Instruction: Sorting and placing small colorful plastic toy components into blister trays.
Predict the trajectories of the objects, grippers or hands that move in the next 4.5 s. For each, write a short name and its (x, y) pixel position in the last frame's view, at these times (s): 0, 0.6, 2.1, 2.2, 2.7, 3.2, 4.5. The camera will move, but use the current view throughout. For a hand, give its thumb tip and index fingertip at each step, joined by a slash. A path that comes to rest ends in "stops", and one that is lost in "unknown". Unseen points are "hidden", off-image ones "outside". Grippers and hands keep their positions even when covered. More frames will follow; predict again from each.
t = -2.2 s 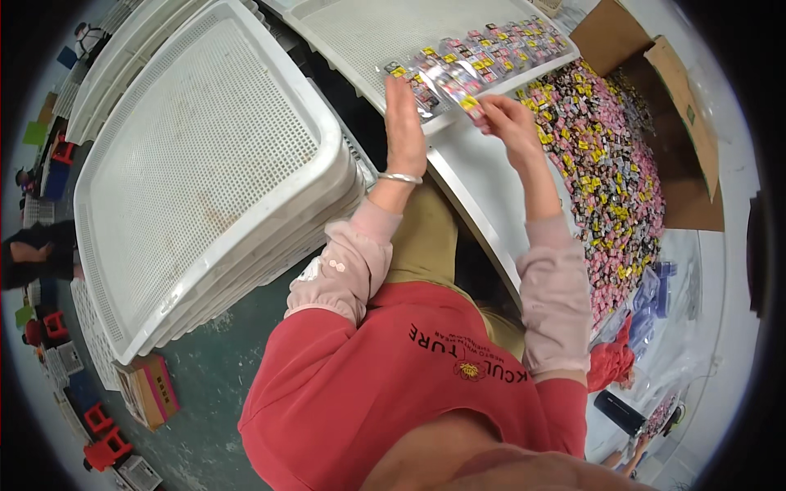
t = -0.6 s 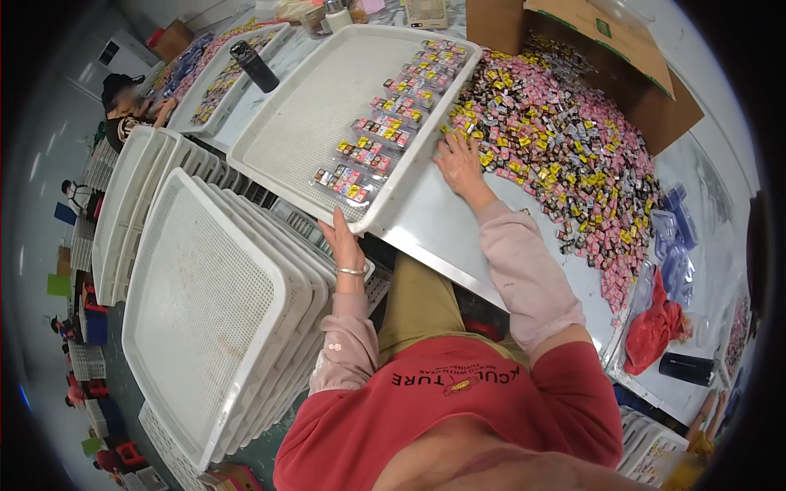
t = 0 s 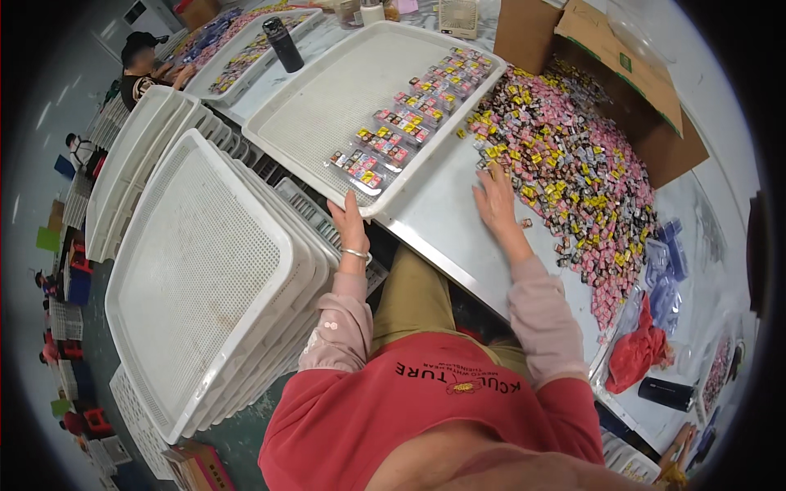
left hand: (347, 191)/(341, 187) (409, 231)/(416, 242) (495, 262)/(501, 256) (495, 262)/(502, 255) (498, 261)/(504, 256) (497, 263)/(503, 255) (508, 242)/(504, 241)
right hand: (477, 190)/(481, 173) (582, 275)/(592, 265) (661, 290)/(659, 296) (661, 291)/(659, 297) (668, 292)/(664, 301) (667, 289)/(663, 299) (521, 250)/(529, 250)

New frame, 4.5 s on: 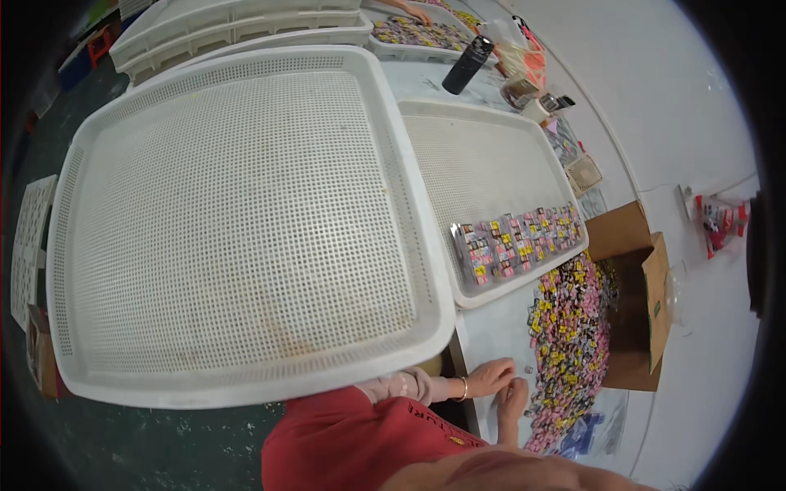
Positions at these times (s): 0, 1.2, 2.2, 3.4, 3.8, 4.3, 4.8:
left hand: (512, 378)/(508, 374) (498, 369)/(511, 365) (524, 371)/(522, 370) (496, 357)/(499, 348) (501, 361)/(504, 357) (499, 394)/(509, 391) (485, 380)/(495, 378)
right hand: (506, 383)/(510, 386) (530, 384)/(537, 374) (532, 392)/(542, 382) (527, 368)/(529, 359) (530, 396)/(533, 388) (527, 414)/(532, 407) (524, 421)/(529, 415)

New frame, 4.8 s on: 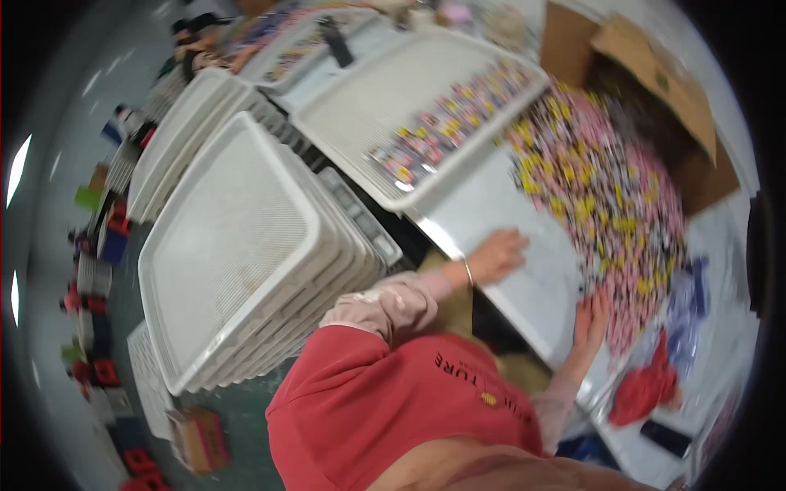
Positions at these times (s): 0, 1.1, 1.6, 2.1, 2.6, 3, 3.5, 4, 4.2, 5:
small yellow toy piece: hidden hidden hidden (592, 207) (547, 244) (548, 243) (521, 249) stops
left hand: (512, 268)/(521, 260) (499, 264)/(510, 246) (497, 256)/(508, 232) (492, 246)/(503, 238) (535, 234)/(541, 231) (537, 236)/(540, 231) (501, 257)/(512, 248) (499, 262)/(512, 251) (499, 259)/(513, 245) (501, 267)/(516, 258)
right hand: (597, 296)/(601, 286) (515, 254)/(515, 250) (582, 201)/(583, 195) (588, 209)/(590, 203) (552, 254)/(560, 240) (549, 245)/(548, 237) (521, 245)/(522, 243) (525, 250)/(523, 246) (555, 212)/(557, 205) (517, 261)/(518, 253)

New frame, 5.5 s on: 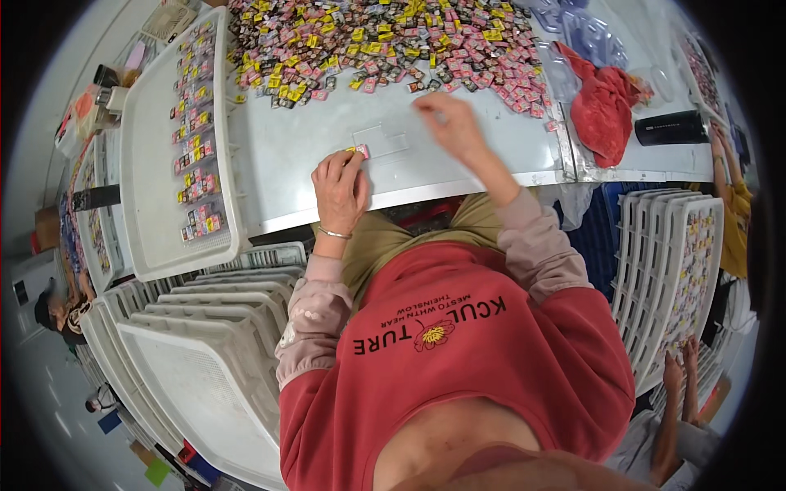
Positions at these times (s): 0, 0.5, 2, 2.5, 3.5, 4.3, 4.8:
small white-blue toy piece: hidden hidden (379, 119) (373, 146) stops
left hand: (360, 174)/(362, 154) (352, 174)/(347, 153) (366, 116)/(371, 107) (374, 179)/(365, 154) (373, 178)/(367, 153) (383, 169)/(376, 142) (263, 190)/(261, 172)
right hand: (423, 112)/(417, 104) (458, 75)/(448, 67) (389, 119)/(376, 105) (375, 139)/(372, 133) (382, 141)/(377, 136) (448, 112)/(446, 102) (454, 88)/(452, 81)

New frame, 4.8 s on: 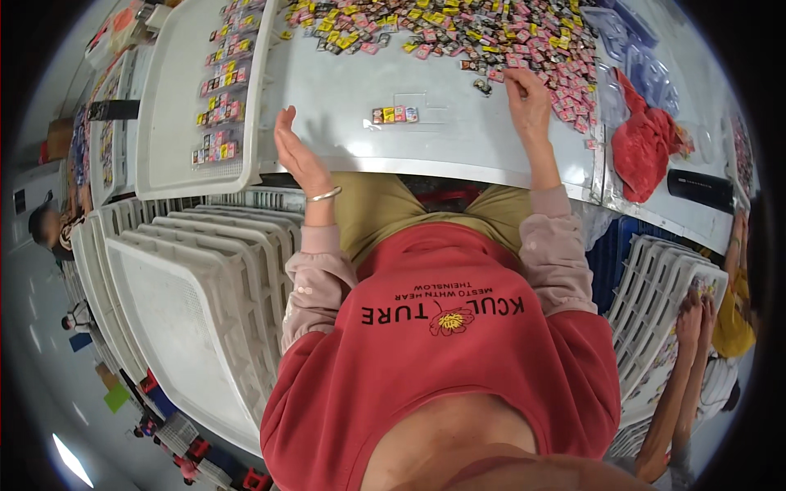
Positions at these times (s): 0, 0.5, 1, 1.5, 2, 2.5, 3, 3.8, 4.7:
small black toy piece: hidden hidden hidden hidden hidden (481, 68) (422, 113) hidden (418, 116)
left hand: (288, 128)/(289, 109) (402, 146)/(404, 118) (401, 138)/(401, 116) (398, 139)/(401, 118) (387, 135)/(386, 113) (387, 133)/(387, 112) (414, 144)/(414, 119) (420, 131)/(424, 109) (403, 141)/(373, 96)
right hand: (507, 79)/(506, 71) (515, 66)/(512, 57) (485, 90)/(479, 77) (492, 72)/(490, 60) (480, 69)/(478, 63) (474, 72)/(472, 60) (427, 122)/(420, 118) (508, 106)/(507, 99) (550, 98)/(553, 87)

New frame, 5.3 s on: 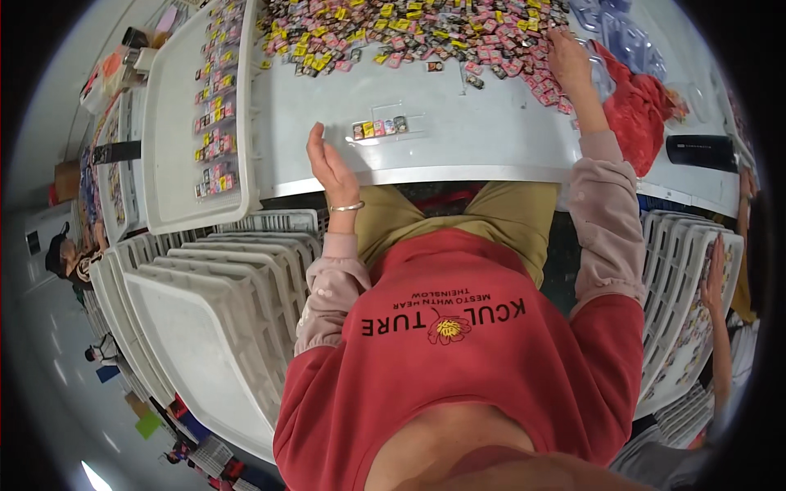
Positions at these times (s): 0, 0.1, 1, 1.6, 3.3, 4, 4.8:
small yellow toy piece: hidden hidden hidden hidden (468, 81) (423, 105) (426, 106)
left hand: (325, 142)/(316, 124) (324, 143)/(321, 126) (403, 154)/(402, 129) (411, 157)/(410, 124) (338, 143)/(330, 126) (387, 123)/(389, 113) (413, 145)/(417, 122)
right hand: (554, 46)/(549, 30) (553, 48)/(548, 30) (418, 118)/(419, 115) (428, 125)/(421, 118) (477, 73)/(471, 64) (430, 104)/(418, 89) (427, 110)/(428, 104)

